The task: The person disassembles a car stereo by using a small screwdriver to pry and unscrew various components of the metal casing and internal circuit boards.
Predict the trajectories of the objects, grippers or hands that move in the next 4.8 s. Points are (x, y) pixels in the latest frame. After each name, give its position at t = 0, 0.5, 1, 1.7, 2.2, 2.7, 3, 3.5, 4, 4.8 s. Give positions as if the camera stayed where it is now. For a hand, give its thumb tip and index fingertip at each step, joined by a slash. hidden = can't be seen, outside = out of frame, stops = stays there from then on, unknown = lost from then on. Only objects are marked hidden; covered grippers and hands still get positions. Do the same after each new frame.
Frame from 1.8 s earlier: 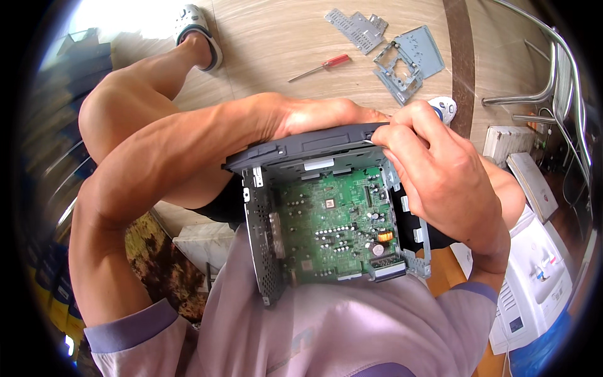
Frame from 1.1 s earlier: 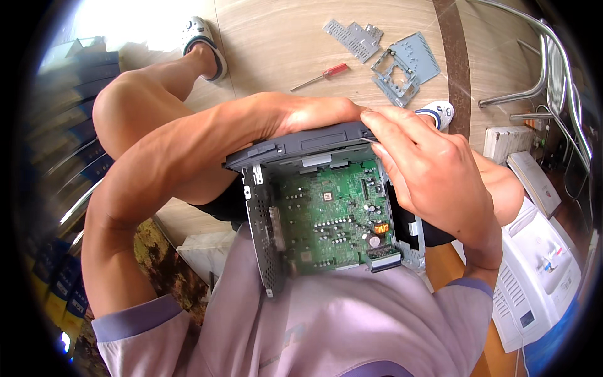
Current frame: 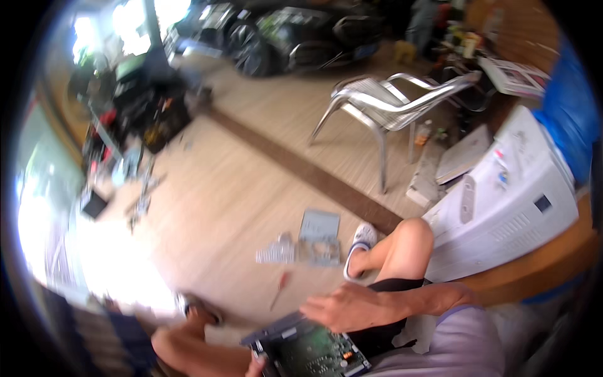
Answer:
open car stereo with black faceplate: (306, 349) (260, 315) (248, 267) (269, 273) (266, 276) (267, 271) (274, 270) (268, 270) (267, 271) (270, 275)
small thin screwdriver: hidden hidden (255, 221) (276, 225) (267, 228) (265, 229) (263, 229) (260, 236) (258, 236) (254, 239)
left hand: (261, 354)/(261, 337) (217, 299)/(222, 270) (218, 266)/(219, 248) (235, 269)/(240, 256) (235, 273)/(234, 260) (235, 267)/(221, 262) (240, 262)/(229, 256) (241, 262)/(227, 256) (242, 264)/(226, 257) (248, 270)/(227, 262)
right hand: (322, 321)/(312, 315) (279, 251)/(277, 243) (264, 221)/(258, 208) (280, 222)/(283, 221) (272, 231)/(274, 230) (276, 233)/(271, 230) (274, 232)/(267, 228) (269, 240)/(265, 236) (270, 240)/(261, 234) (267, 240)/(268, 243)

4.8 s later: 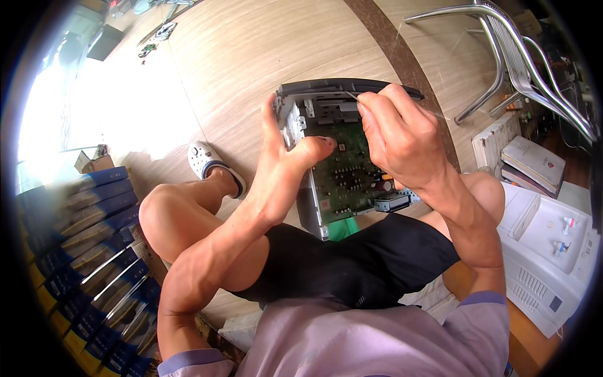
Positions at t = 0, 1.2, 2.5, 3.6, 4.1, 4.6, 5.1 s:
open car stereo with black faceplate: (346, 156) (348, 155) (348, 155) (337, 141) (327, 128) (322, 129) (330, 130)
small thin screwdriver: (355, 97) (365, 96) (356, 98) (359, 103) (361, 97) (356, 101) (361, 110)
left hand: (327, 143)/(281, 103) (330, 136)/(285, 96) (338, 136)/(289, 101) (346, 147)/(288, 83) (334, 139)/(288, 64) (332, 142)/(290, 68) (339, 144)/(303, 70)
right hand: (373, 109)/(377, 116) (374, 107)/(376, 101) (366, 108)/(368, 104) (374, 118)/(368, 109) (383, 115)/(375, 106) (376, 116)/(369, 108) (368, 119)/(371, 118)

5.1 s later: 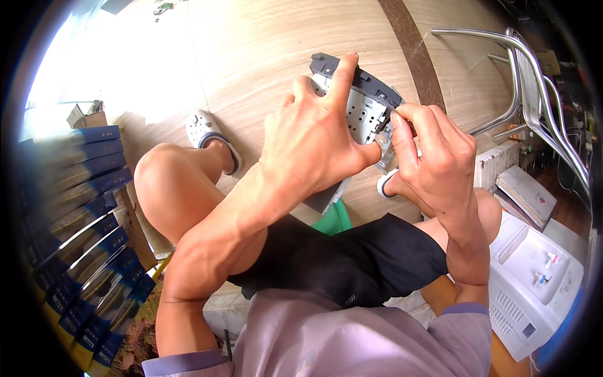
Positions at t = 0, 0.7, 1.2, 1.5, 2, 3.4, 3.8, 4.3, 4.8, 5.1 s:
open car stereo with black faceplate: (354, 123) (352, 125) (348, 125) (347, 124) (348, 121) (351, 107) (342, 108) (340, 120) stops
small thin screwdriver: (394, 110) (387, 108) (383, 107) (382, 106) (383, 100) (381, 75) (384, 87) (378, 93) stops
left hand: (360, 138)/(340, 55) (356, 137)/(335, 53) (350, 136)/(333, 51) (352, 135)/(333, 52) (354, 132)/(330, 50) (367, 115)/(320, 39) (349, 120)/(317, 37) (344, 131)/(318, 48) (341, 130)/(317, 48) (346, 129)/(322, 46)
right hand: (398, 120)/(403, 120) (392, 120)/(400, 120) (388, 117)/(396, 118) (390, 118)/(393, 113) (387, 109)/(395, 111) (383, 90)/(387, 77) (392, 96)/(397, 87) (386, 104)/(390, 99) (387, 103)/(389, 96) (388, 101)/(388, 94)

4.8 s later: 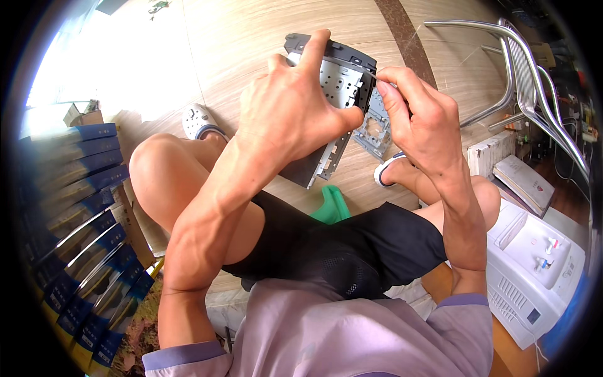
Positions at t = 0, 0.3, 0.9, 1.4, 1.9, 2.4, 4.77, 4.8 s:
open car stereo with black faceplate: (334, 102) (337, 100) (342, 104) (343, 97) (340, 95) (334, 97) (270, 112) (270, 114)
small thin screwdriver: (373, 76) (374, 75) (375, 78) (373, 67) (368, 68) (361, 70) hidden hidden
left hand: (338, 113)/(313, 36) (343, 112)/(318, 34) (350, 112)/(323, 41) (354, 105)/(332, 27) (348, 105)/(326, 23) (345, 101)/(302, 23) (283, 121)/(257, 83) (283, 122)/(256, 84)
right hand: (382, 85)/(384, 79) (383, 84)/(383, 77) (378, 84)/(390, 86) (378, 76)/(388, 80) (375, 80)/(388, 86) (366, 80)/(376, 79) (277, 104)/(280, 88) (278, 105)/(280, 89)

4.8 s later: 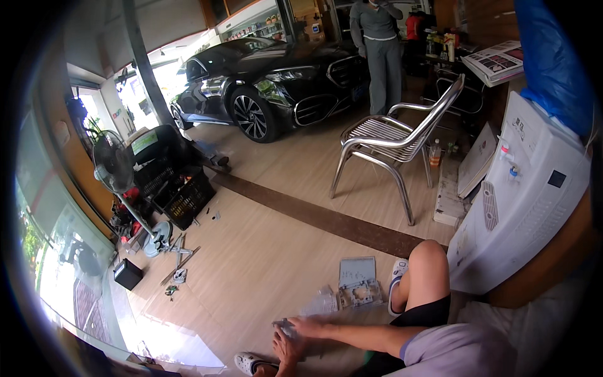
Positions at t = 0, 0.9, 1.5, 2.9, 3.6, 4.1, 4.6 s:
open car stereo with black faceplate: (294, 336) (306, 333) (305, 331) (310, 326) stops
left hand: (307, 335)/(271, 324) (311, 328)/(285, 327) (310, 327)/(282, 323) (293, 323)/(298, 329) stops
right hand: (293, 327)/(287, 318) (306, 321)/(308, 309) (308, 320)/(310, 308) (307, 322)/(311, 318) (307, 321)/(308, 317) stops

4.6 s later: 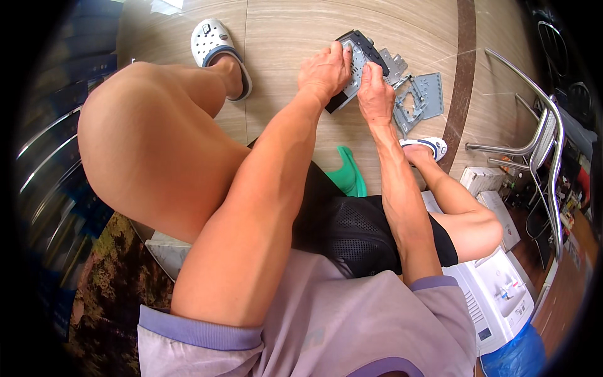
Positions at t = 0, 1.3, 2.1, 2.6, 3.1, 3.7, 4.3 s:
open car stereo with black faceplate: (356, 71) (365, 87) stops
small thin screwdriver: (367, 60) (375, 78) hidden hidden hidden hidden hidden
left hand: (348, 49)/(335, 54) (363, 68)/(349, 70) stops
right hand: (364, 67)/(367, 62) (371, 80)/(373, 81) (371, 71)/(364, 86) (371, 74)/(363, 86) (371, 75)/(364, 89) (373, 74)/(364, 86) (371, 70)/(362, 83)

